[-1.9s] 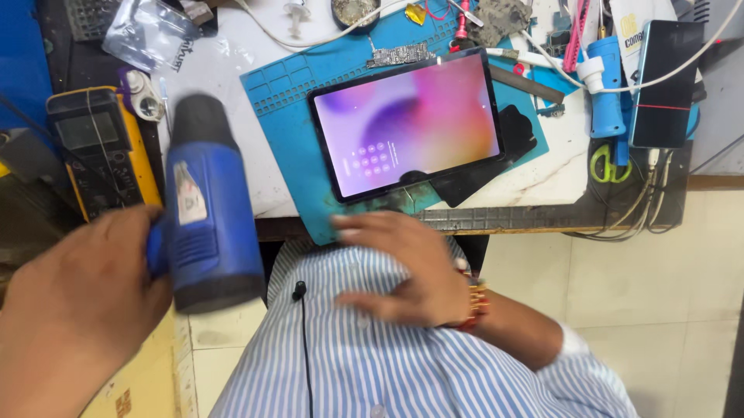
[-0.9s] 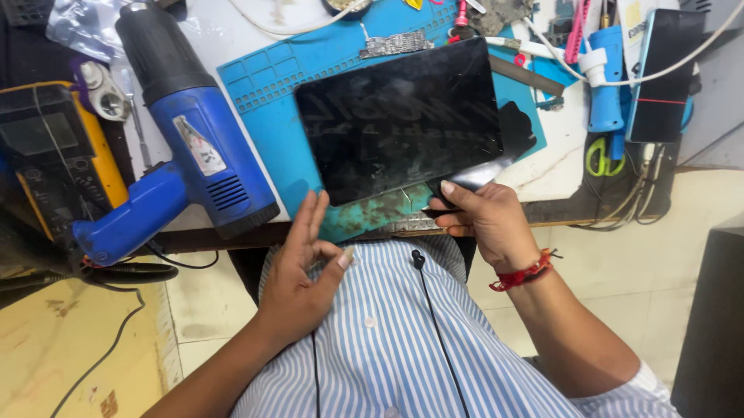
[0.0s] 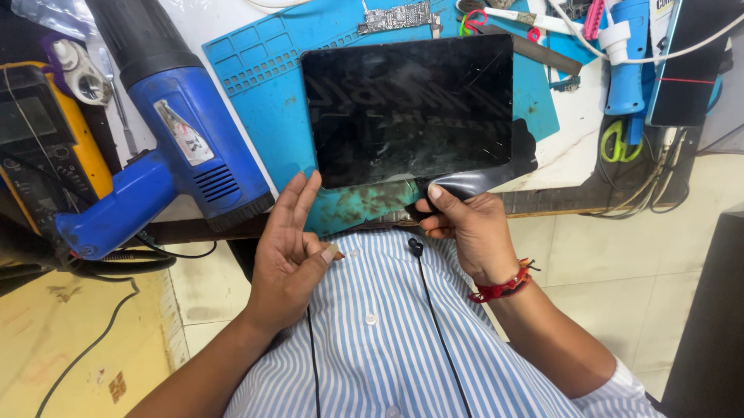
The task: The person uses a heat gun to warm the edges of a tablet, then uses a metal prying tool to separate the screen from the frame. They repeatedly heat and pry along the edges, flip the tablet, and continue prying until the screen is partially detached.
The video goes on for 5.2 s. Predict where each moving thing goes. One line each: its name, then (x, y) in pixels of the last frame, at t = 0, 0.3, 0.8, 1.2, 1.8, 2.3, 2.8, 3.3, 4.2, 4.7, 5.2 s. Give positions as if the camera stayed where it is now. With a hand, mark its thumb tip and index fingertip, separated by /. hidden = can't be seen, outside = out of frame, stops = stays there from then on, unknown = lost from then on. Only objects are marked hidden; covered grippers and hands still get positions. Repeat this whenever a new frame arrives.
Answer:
black tablet: (409, 110) (407, 111) (404, 112) (404, 112) (406, 110) (405, 109) (410, 111) (417, 114) (421, 117) stops
thin glossy black prying sheet: (479, 179) (474, 180) (467, 186) (463, 188) (460, 189) (458, 190) (458, 190) (455, 195) stops
left hand: (328, 250)/(298, 175) (328, 251)/(297, 177) (328, 251)/(295, 177) (327, 252)/(294, 177) (330, 252)/(297, 177) (331, 254)/(298, 177) (334, 254)/(302, 175) (337, 251)/(305, 172) (341, 251)/(306, 169) (340, 251)/(305, 170) (346, 249)/(310, 168)
right hand: (438, 188)/(430, 194) (430, 190)/(420, 199) (424, 193)/(413, 201) (417, 195)/(407, 203) (412, 197)/(402, 205) (410, 197)/(401, 202) (410, 197)/(403, 201) (407, 197)/(401, 201) (403, 199)/(398, 207) (401, 201)/(395, 208) (405, 201)/(401, 205)

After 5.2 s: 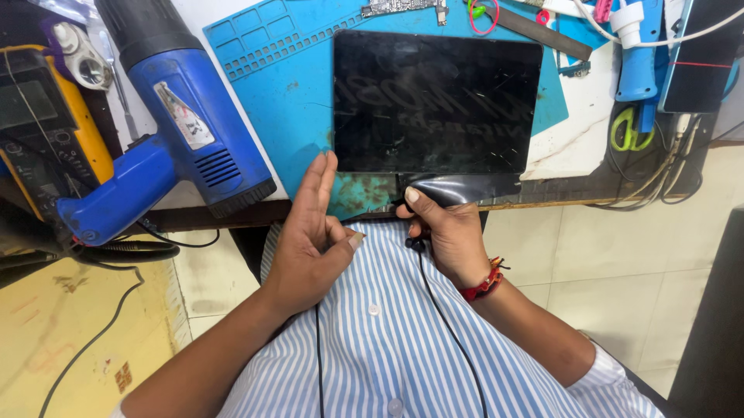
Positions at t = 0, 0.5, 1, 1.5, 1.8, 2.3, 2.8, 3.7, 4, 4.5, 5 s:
black tablet: (435, 104) (438, 108) (438, 108) (438, 108) (437, 108) (439, 107) (442, 111) (440, 117) (442, 122) (441, 126) (435, 131)
thin glossy black prying sheet: (459, 188) (455, 190) (451, 190) (444, 191) (436, 193) (432, 197) (410, 209) (401, 224) (396, 227) (396, 234) (386, 238)
right hand: (412, 191)/(408, 195) (411, 195)/(410, 199) (413, 198)/(412, 200) (414, 202)/(415, 203) (413, 205)/(412, 206) (424, 187)/(411, 196) (396, 213)/(392, 218) (396, 206)/(389, 214) (391, 215)/(385, 219) (403, 195)/(390, 203) (417, 207)/(405, 227)

